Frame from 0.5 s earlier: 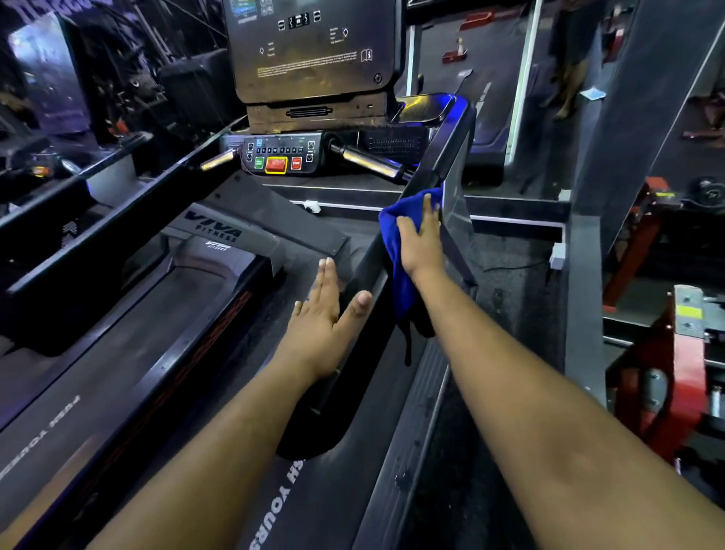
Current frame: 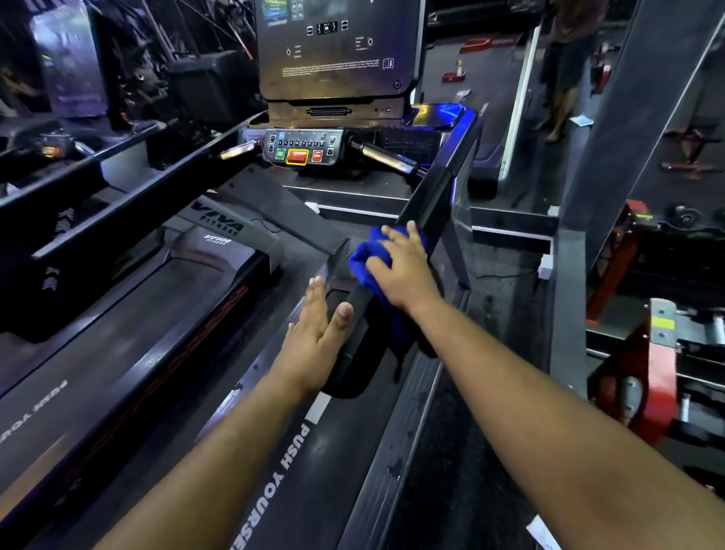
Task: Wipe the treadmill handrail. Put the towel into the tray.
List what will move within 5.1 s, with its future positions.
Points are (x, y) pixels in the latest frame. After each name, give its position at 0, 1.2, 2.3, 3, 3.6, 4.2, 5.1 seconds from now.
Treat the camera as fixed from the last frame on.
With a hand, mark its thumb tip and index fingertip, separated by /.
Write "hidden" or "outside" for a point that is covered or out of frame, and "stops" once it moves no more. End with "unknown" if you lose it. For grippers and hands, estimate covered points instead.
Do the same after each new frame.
blue and black towel: (379, 272) (292, 529) hidden hidden hidden hidden hidden
left hand: (344, 305)/(316, 276) (268, 488)/(277, 486) unknown
right hand: (367, 265)/(367, 247) (278, 501)/(282, 433) unknown

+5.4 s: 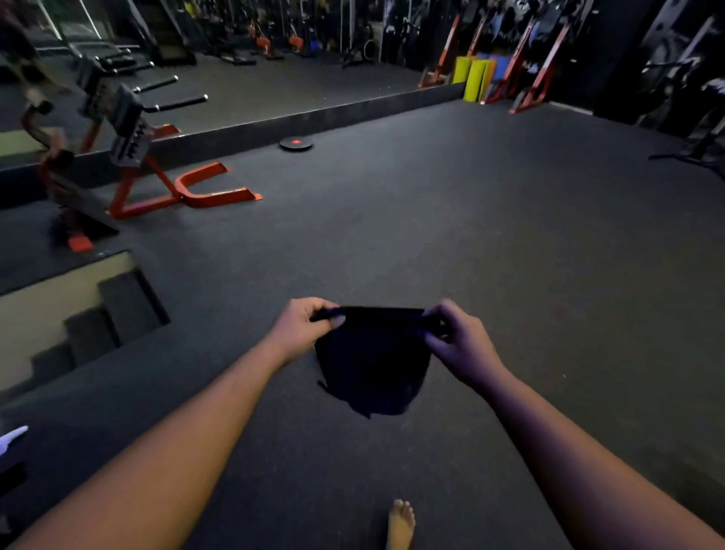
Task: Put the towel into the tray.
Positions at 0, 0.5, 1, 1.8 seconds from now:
blue and black towel: (374, 357) (387, 285) (374, 267) (364, 309)
left hand: (342, 310)/(345, 302) (367, 267)/(363, 269) (356, 276)/(356, 269) (356, 321)/(354, 315)
right hand: (422, 322)/(428, 307) (411, 274)/(407, 270) (389, 272)/(387, 262) (382, 308)/(378, 304)

